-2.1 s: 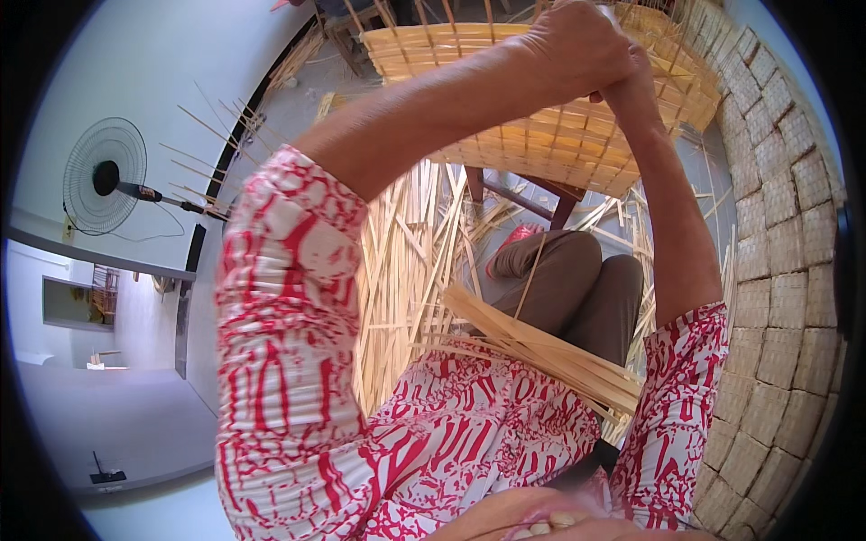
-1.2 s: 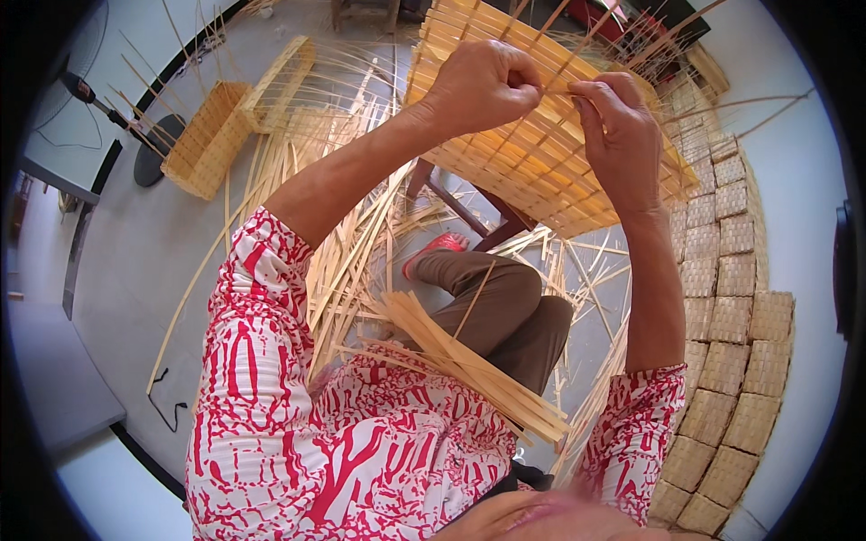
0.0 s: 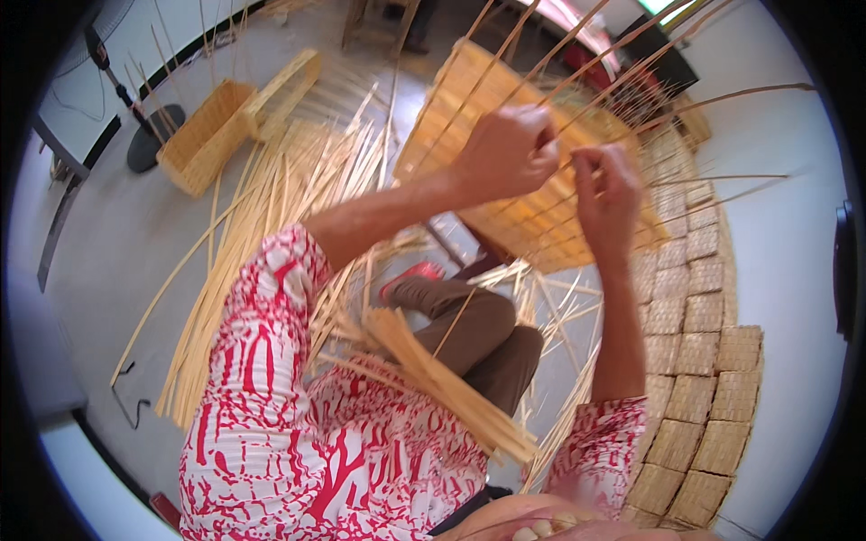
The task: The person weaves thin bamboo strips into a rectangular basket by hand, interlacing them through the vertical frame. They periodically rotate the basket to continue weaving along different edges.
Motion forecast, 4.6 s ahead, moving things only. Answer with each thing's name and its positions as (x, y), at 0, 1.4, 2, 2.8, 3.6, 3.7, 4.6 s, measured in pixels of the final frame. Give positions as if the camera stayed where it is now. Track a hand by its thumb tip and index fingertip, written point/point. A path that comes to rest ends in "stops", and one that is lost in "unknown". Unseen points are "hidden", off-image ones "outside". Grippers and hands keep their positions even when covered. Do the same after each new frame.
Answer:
rectangular woven bamboo basket: (528, 162) (530, 179) (528, 179) (526, 185) (545, 187) (545, 188) (549, 199)
left hand: (547, 142)/(545, 138) (546, 152)/(549, 131) (551, 123)/(547, 122) (580, 128)/(560, 118) (576, 126)/(569, 130) stops
right hand: (578, 158)/(578, 156) (578, 152)/(584, 149) (578, 156)/(582, 157) (561, 150)/(567, 142) (616, 128)/(599, 113) (615, 129)/(598, 114) (597, 146)/(590, 133)

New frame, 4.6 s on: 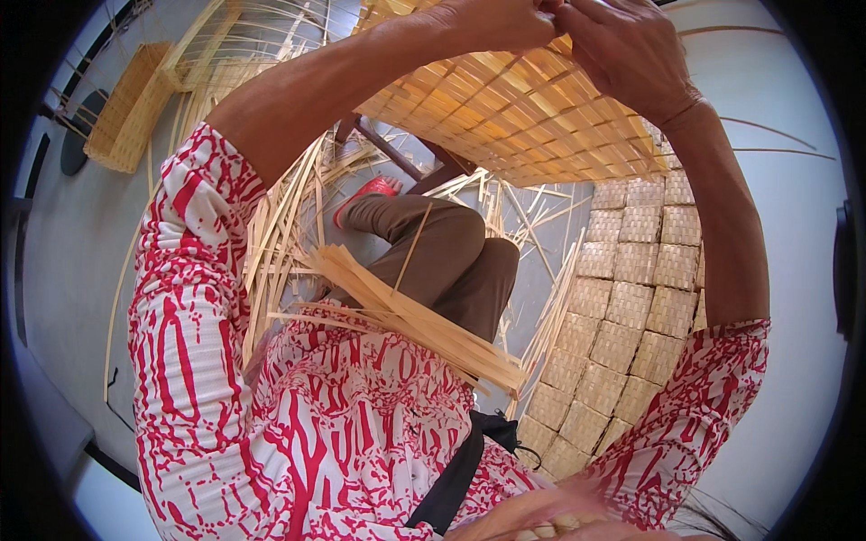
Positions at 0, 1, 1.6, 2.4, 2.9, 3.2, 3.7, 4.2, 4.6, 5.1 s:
rectangular woven bamboo basket: (521, 97) (510, 84) (516, 60) (526, 69) (517, 83) (514, 86) (520, 81) (516, 81) (514, 79) (502, 62)
left hand: (550, 18)/(550, 21) (569, 88)/(580, 85) (588, 94)/(586, 82) (585, 74)/(589, 70) (566, 62)/(572, 52) (561, 50)/(562, 44) (554, 44)/(557, 38) (541, 52)/(568, 57) (553, 28)/(550, 3) (562, 40)/outside
right hand: (581, 40)/(573, 25) (582, 110)/(571, 100) (568, 118)/(579, 90) (493, 161)/(488, 141) (604, 82)/(613, 83) (600, 79)/(607, 95) (600, 79)/(606, 91) (602, 82)/(607, 91) (605, 88)/(608, 93) (609, 88)/(615, 88)

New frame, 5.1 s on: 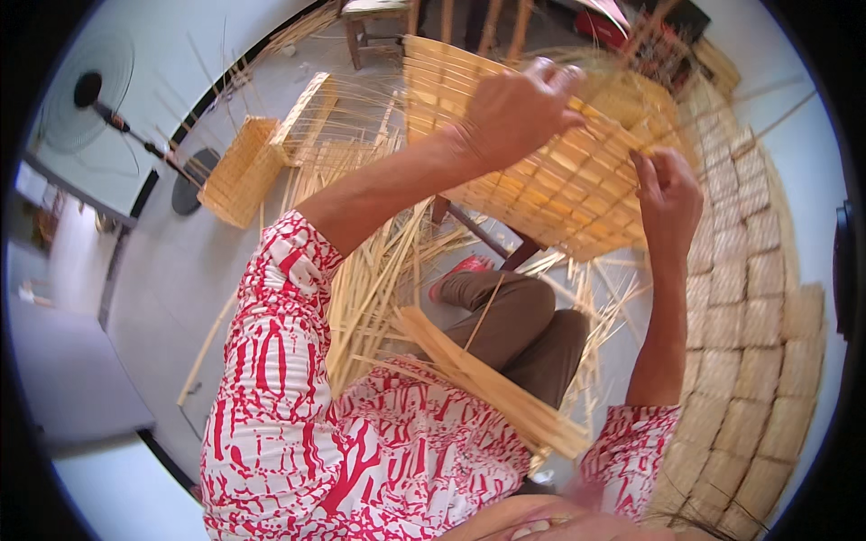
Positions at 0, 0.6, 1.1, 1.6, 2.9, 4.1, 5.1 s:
rectangular woven bamboo basket: (541, 156) (531, 170) (532, 162) (535, 167) (536, 181) (542, 179) (504, 180)
left hand: (582, 124)/(571, 85) (487, 97)/(504, 90) (497, 63)/(501, 52) (531, 45)/(523, 43) (513, 104)/(520, 105) (458, 152)/(487, 131) (450, 124)/(447, 114)
right hand: (640, 156)/(647, 155) (529, 121)/(539, 94) (512, 101)/(510, 83) (539, 92)/(538, 104) (504, 109)/(509, 119) (534, 114)/(525, 109) (480, 117)/(474, 112)

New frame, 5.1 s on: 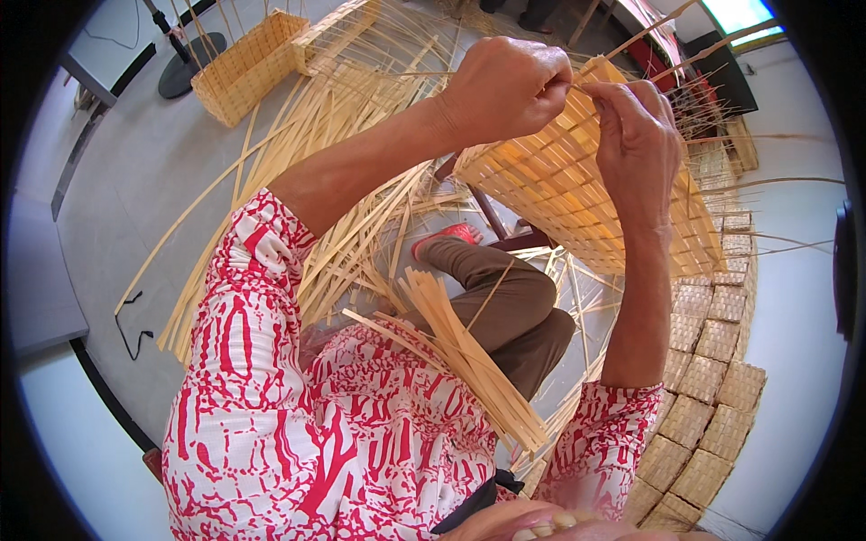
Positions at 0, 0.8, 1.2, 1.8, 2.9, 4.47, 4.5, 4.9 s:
rectangular woven bamboo basket: (595, 176) (594, 179) (593, 175) (592, 177) (610, 186) (608, 189) (609, 188) (618, 188)
left hand: (561, 90)/(561, 78) (552, 117)/(567, 108) (562, 107)/(568, 99) (573, 97)/(571, 93) (580, 121)/(575, 87) (601, 110)/(606, 85) (607, 108)/(613, 86) (607, 100)/(608, 88)
right hand: (601, 102)/(596, 92) (606, 122)/(610, 118) (596, 125)/(602, 122) (601, 115)/(608, 116) (588, 119)/(593, 114) (626, 137)/(633, 144) (626, 138)/(633, 144) (628, 150)/(641, 128)

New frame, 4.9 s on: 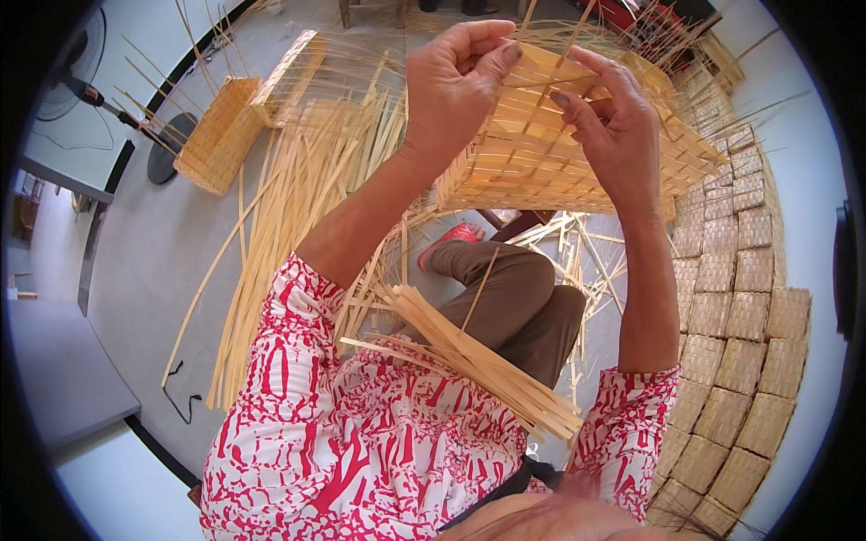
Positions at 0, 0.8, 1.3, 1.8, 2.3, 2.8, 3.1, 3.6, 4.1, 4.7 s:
rectangular woven bamboo basket: (571, 138) (578, 145) (584, 171) (575, 167) (552, 150) (578, 150) (598, 150) (614, 159) (614, 171) (604, 176)
left hand: (518, 51)/(518, 39) (536, 54)/(542, 55) (530, 59)/(540, 64) (536, 53)/(548, 57) (528, 43)/(531, 51) (534, 53)/(531, 40) (567, 137)/(593, 129) (585, 128)/(594, 123) (587, 131)/(596, 127) (576, 124)/(588, 115)
right hand: (568, 94)/(575, 66) (558, 41)/(559, 31) (569, 65)/(559, 59) (564, 58)/(572, 63) (606, 116)/(597, 104) (597, 134)/(591, 126) (596, 136)/(589, 133) (578, 165)/(584, 132) (614, 159)/(608, 136) (629, 121)/(650, 99)

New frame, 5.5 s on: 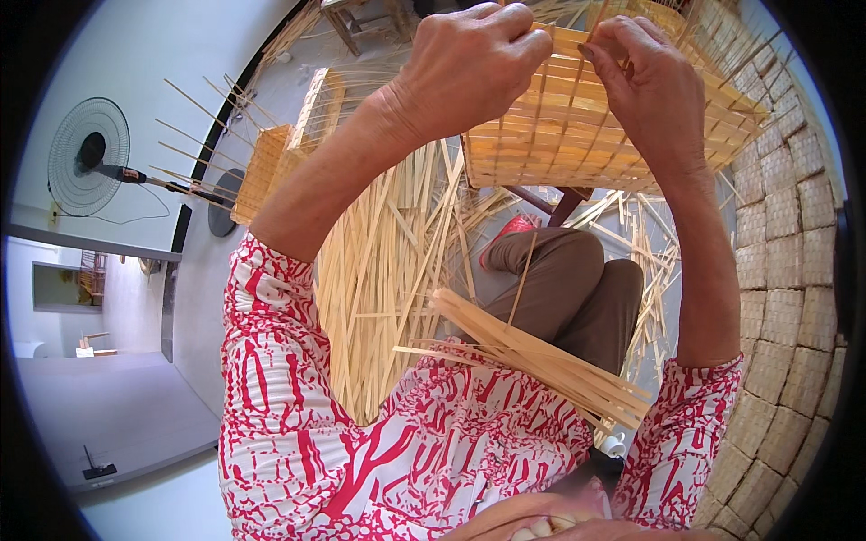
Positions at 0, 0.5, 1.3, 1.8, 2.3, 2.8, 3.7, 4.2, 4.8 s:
rectangular woven bamboo basket: (602, 115) (597, 113) (574, 112) (579, 114) (561, 92) (585, 101) (531, 155) (512, 83) (512, 90)
bundle of thin bamboo strips: (539, 360) (539, 360) (539, 360) (539, 360) (539, 360) (539, 360) (536, 357) (518, 354) (520, 376)
left hand: (527, 61)/(525, 55) (507, 48)/(496, 10) (516, 55)/(506, 46) (535, 56)/(508, 56) (434, 14)/(436, 13) (493, 121)/(481, 86) (442, 127)/(439, 100) (566, 146)/(550, 123) (633, 150)/(607, 105)
right hand: (583, 43)/(599, 38) (598, 52)/(611, 42) (602, 53)/(611, 45) (604, 52)/(615, 45) (613, 46)/(617, 12) (652, 167)/(652, 138) (533, 363)/(542, 348) (533, 357)/(539, 347) (524, 374)/(535, 359)

